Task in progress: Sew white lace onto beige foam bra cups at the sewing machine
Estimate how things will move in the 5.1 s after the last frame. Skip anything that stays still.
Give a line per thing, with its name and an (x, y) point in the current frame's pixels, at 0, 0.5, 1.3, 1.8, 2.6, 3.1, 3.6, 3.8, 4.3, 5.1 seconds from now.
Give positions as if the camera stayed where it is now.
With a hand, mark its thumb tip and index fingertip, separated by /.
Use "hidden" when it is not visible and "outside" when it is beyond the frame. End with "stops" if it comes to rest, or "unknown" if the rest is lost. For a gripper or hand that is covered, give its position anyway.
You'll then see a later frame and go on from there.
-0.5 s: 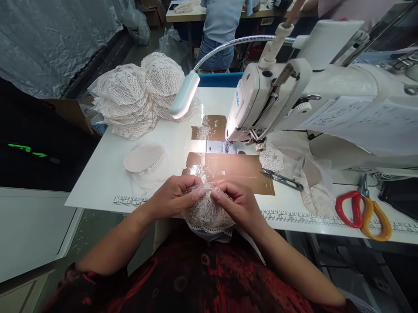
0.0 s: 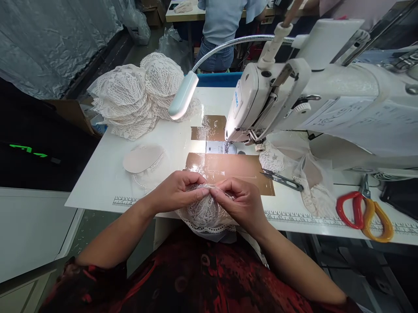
beige foam bra cup with white lace: (207, 213) (213, 208) (203, 151) (212, 157) (210, 149) (208, 148) (211, 186) (212, 186) (211, 179) (215, 178)
left hand: (210, 191)/(207, 195) (214, 189)/(210, 193) (212, 153)/(208, 161) (228, 164)/(229, 165) (225, 153)/(227, 151) (215, 153)/(221, 144) (215, 164)/(220, 153) (218, 171)/(214, 170) (206, 156)/(208, 151) (223, 166)/(227, 157)
right hand: (211, 189)/(215, 195) (218, 185)/(221, 190) (243, 164)/(238, 163) (235, 169)/(229, 170) (237, 163)/(226, 158) (239, 165)/(226, 158) (233, 173)/(223, 171) (234, 172)/(224, 171) (234, 171)/(224, 171) (240, 168)/(228, 163)

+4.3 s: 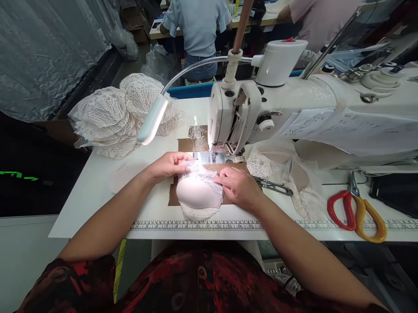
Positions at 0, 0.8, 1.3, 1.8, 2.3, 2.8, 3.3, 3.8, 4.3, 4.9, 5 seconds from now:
beige foam bra cup with white lace: (199, 193) (204, 191) (199, 184) (199, 180) (199, 180) (197, 180) (196, 179) (197, 180) (196, 175) (193, 163) (192, 162)
left hand: (191, 171)/(194, 164) (210, 178)/(214, 168) (204, 171)/(213, 163) (209, 183)/(205, 184) (203, 183)/(205, 185) (204, 189)/(217, 185) (206, 189)/(218, 185) (202, 186)/(214, 177) (201, 179)/(213, 172) (203, 172)/(213, 169) (203, 172)/(214, 170)
right hand: (222, 182)/(213, 182) (228, 178)/(216, 173) (224, 177)/(214, 172) (229, 176)/(220, 175) (228, 188)/(217, 188) (232, 191)/(219, 189) (231, 188)/(217, 185) (230, 189)/(219, 188) (226, 183)/(217, 183) (223, 175)/(216, 174) (224, 175)/(215, 173)

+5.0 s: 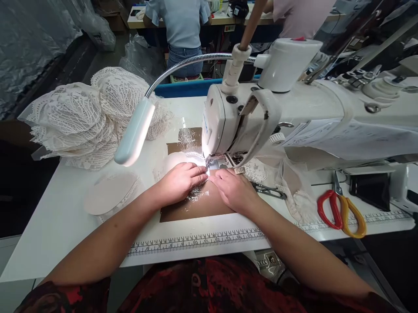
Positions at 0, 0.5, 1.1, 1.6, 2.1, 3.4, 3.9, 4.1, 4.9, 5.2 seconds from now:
beige foam bra cup with white lace: (185, 170) (182, 163) (189, 190) (193, 194) (192, 193) (188, 186) (188, 185) (186, 184) (189, 180) (190, 180)
left hand: (197, 181)/(209, 177) (194, 172)/(207, 165) (196, 179)/(196, 176) (202, 185)/(208, 174) (198, 181)/(207, 172) (172, 171)/(166, 180) (195, 181)/(194, 175) (193, 183)/(190, 177) (202, 182)/(204, 179) (204, 189)/(208, 181)
right hand: (219, 183)/(210, 180) (221, 179)/(208, 173) (221, 178)/(210, 174) (219, 179)/(210, 175) (217, 182)/(210, 181) (208, 201)/(203, 197) (208, 201)/(204, 198) (212, 190)/(207, 189) (212, 193)/(206, 191) (217, 183)/(208, 180)

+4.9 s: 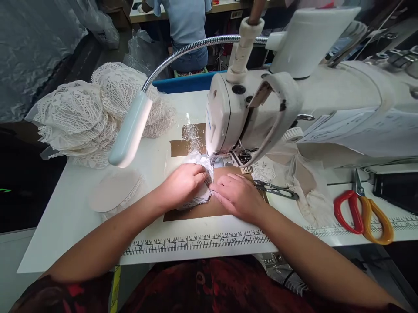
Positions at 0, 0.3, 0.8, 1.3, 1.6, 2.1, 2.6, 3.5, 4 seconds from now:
beige foam bra cup with white lace: (192, 179) (194, 179) (192, 178) (192, 172) (192, 170) stops
left hand: (206, 181)/(209, 178) (208, 188)/(213, 180) (210, 182)/(214, 172) (206, 180)/(214, 170) (206, 179)/(214, 169) (204, 177)/(210, 166) (197, 187)/(203, 176) (208, 180)/(211, 171) (195, 184)/(199, 186)
right hand: (216, 192)/(211, 190) (222, 182)/(213, 178) (223, 179)/(213, 172) (223, 178)/(212, 171) (224, 179)/(213, 176) (222, 177)/(212, 172) (221, 179)/(213, 176) (222, 178)/(213, 172) (217, 182)/(211, 174)

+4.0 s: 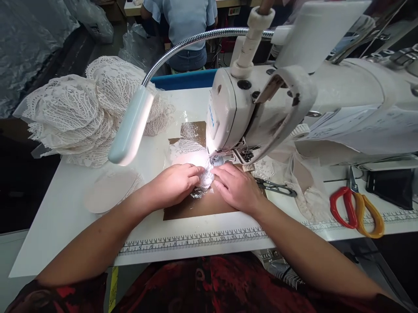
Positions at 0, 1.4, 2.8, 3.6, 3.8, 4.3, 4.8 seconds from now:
beige foam bra cup with white lace: (190, 165) (190, 164) (189, 160) (187, 156) (188, 156) (186, 154) (181, 147)
left hand: (195, 182)/(199, 184) (209, 182)/(212, 174) (198, 178)/(207, 166) (203, 175)/(200, 176) (203, 181)/(205, 176) (204, 176)/(208, 171) (197, 166)/(201, 158)
right hand: (217, 180)/(211, 172) (220, 189)/(211, 185) (225, 174)/(214, 167) (212, 174)/(211, 175) (217, 178)/(212, 177) (219, 177)/(210, 170) (219, 176)/(209, 170)

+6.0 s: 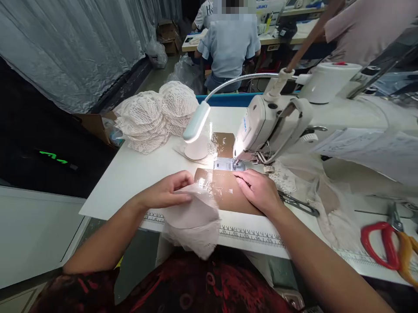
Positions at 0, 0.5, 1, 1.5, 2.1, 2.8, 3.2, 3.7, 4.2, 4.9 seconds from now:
beige foam bra cup with white lace: (192, 214) (219, 194) (220, 198) (224, 195) (221, 196) (217, 186) (215, 184) (214, 182) (214, 179) (214, 178)
left hand: (191, 195)/(192, 189) (227, 179)/(222, 177) (220, 181)/(214, 176) (228, 169)/(227, 172) (230, 184)/(234, 173) (224, 175)/(233, 169) (231, 189)/(234, 177) (227, 186)/(233, 176) (228, 180)/(235, 174) (228, 180)/(236, 173)
right hand: (241, 178)/(232, 174) (236, 189)/(236, 196) (235, 190)/(242, 197) (237, 184)/(235, 177) (238, 182)/(236, 176) (242, 177)/(237, 170) (248, 175)/(239, 173) (246, 181)/(234, 178) (246, 177)/(237, 172) (244, 179)/(234, 171)

